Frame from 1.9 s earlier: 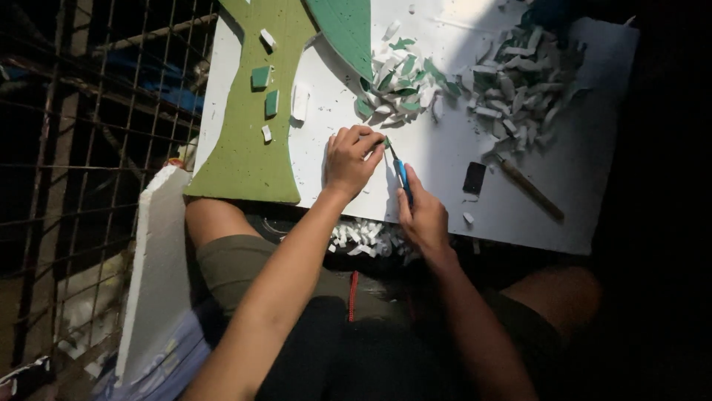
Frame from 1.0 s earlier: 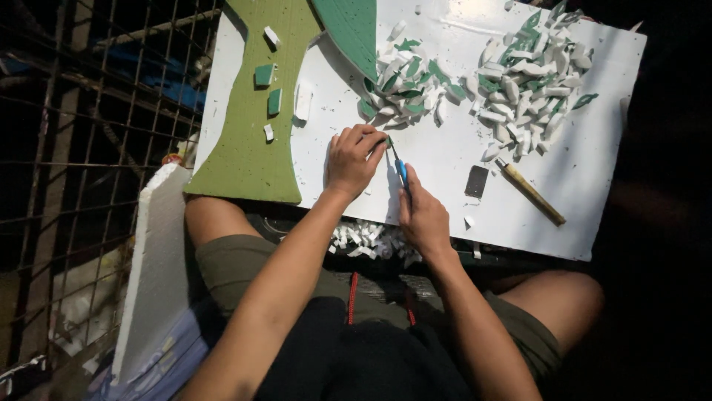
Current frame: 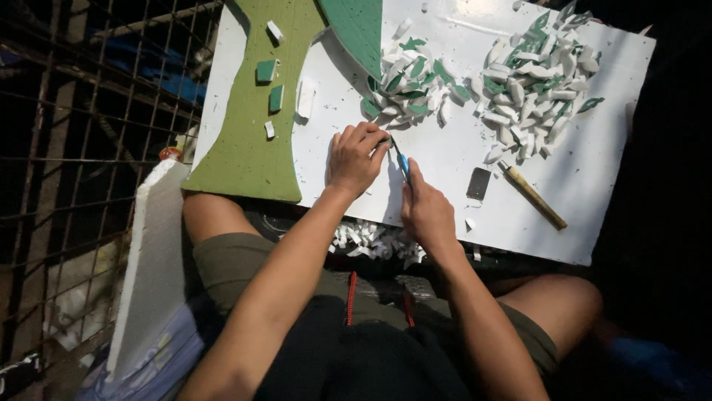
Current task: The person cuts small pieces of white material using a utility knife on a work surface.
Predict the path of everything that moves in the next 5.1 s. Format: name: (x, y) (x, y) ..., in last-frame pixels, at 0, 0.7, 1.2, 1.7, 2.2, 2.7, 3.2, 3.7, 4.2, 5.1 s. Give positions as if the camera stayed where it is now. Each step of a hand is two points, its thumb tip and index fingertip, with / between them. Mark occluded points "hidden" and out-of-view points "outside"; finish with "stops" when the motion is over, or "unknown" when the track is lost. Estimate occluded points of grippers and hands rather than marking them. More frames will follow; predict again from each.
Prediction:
blue utility knife: (404, 166) (422, 201) (445, 165) (444, 167) (444, 165) (444, 166) (445, 165) (443, 167) (419, 169) (409, 168)
green and white foam block: (305, 100) (305, 100) (305, 100) (305, 100) (305, 100) (354, 129) (404, 158) (393, 141) stops
left hand: (389, 145)/(387, 138) (386, 152)/(385, 139) (380, 148)/(382, 132) (381, 117)/(382, 99) (399, 207)/(388, 212) (313, 119)/(312, 111) (390, 165)/(392, 133) (390, 144)/(387, 124) (392, 145)/(383, 129) (392, 145)/(387, 131)
right hand: (405, 189)/(408, 162) (420, 222)/(422, 197) (429, 184)/(435, 173) (429, 184)/(433, 175) (428, 183)/(434, 172) (430, 185)/(434, 173) (433, 184)/(437, 173) (436, 184)/(434, 174) (419, 196)/(424, 161) (410, 198)/(413, 164)

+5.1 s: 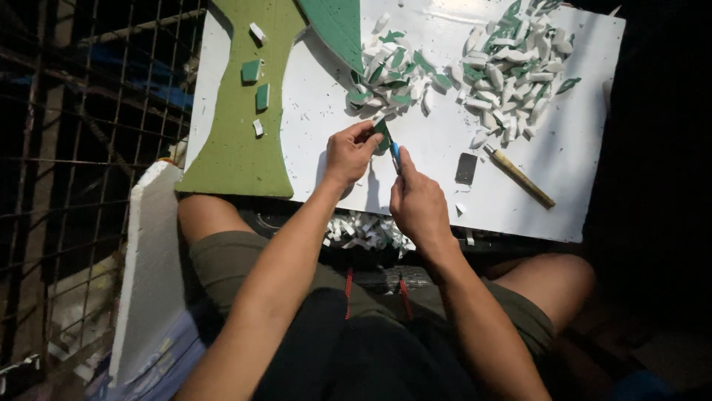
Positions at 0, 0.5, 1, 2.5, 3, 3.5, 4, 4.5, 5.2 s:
blue utility knife: (396, 154) (395, 153) (394, 154) (393, 156) (393, 159) (400, 166) (400, 168) (396, 164) (395, 162)
right hand: (399, 182)/(399, 149) (397, 180)/(397, 147) (397, 181)/(397, 149) (394, 182)/(395, 154) (395, 187)/(397, 157) (404, 182)/(409, 160) (403, 179)/(406, 159) (399, 175)/(402, 155) (398, 174)/(400, 153)

